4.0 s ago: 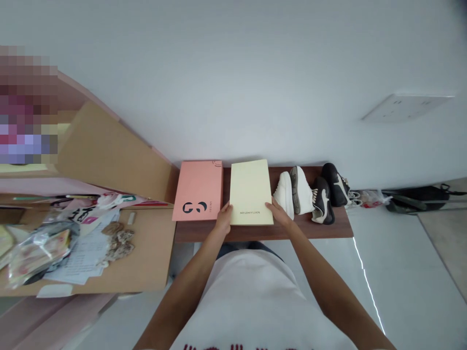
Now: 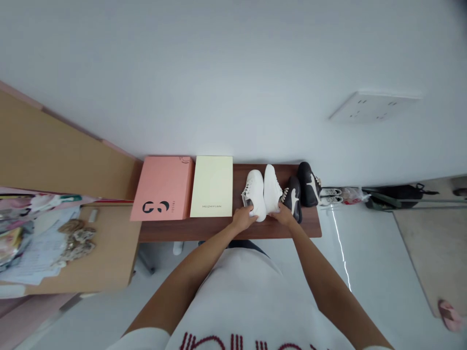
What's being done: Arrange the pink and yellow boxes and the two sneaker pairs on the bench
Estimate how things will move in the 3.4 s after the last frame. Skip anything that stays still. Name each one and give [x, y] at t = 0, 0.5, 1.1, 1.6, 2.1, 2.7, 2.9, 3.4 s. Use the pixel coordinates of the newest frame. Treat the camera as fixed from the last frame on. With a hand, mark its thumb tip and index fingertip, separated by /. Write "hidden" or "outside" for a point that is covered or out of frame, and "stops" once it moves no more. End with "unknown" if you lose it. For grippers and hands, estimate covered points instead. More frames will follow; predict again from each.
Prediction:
white sneaker: [254, 193] [246, 185] stops
black sneaker with white stripe: [293, 198] [293, 198] [293, 198] [293, 198] [291, 201] [295, 193] [294, 187] [288, 184]
left hand: [257, 219]/[253, 214] [254, 206]/[252, 203] [251, 204]/[250, 203] [258, 203]/[257, 198] [288, 229]/[286, 220] [304, 212]/[304, 209] [302, 204]/[304, 204] [299, 200]/[300, 200]
right hand: [271, 213]/[274, 208] [268, 206]/[269, 203] [264, 206]/[264, 207] [272, 204]/[273, 199] [310, 206]/[320, 200] [311, 205]/[313, 200] [312, 206]/[311, 202] [309, 205]/[308, 201]

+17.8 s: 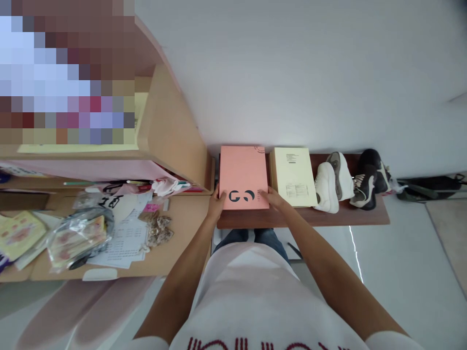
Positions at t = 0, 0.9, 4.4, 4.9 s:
left hand: [227, 192]/[222, 183] [222, 187]/[214, 181] [285, 186]/[281, 185] [280, 187]/[272, 182]

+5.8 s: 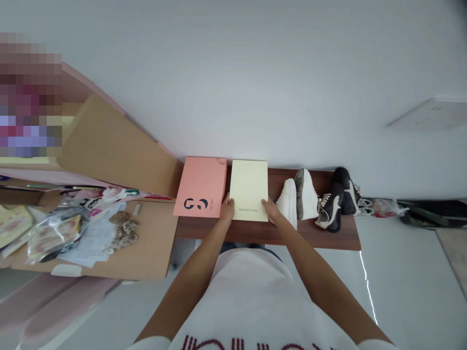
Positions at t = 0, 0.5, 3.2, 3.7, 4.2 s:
white sneaker: [287, 201] [287, 201] [280, 187] stops
left hand: [234, 199]/[230, 193] [238, 196]/[233, 187] [287, 208]/[287, 207] [305, 211]/[302, 201] [327, 232]/[325, 221]
right hand: [262, 200]/[260, 194] [267, 196]/[269, 191] [301, 210]/[298, 209] [321, 202]/[321, 203] [346, 214]/[351, 210]

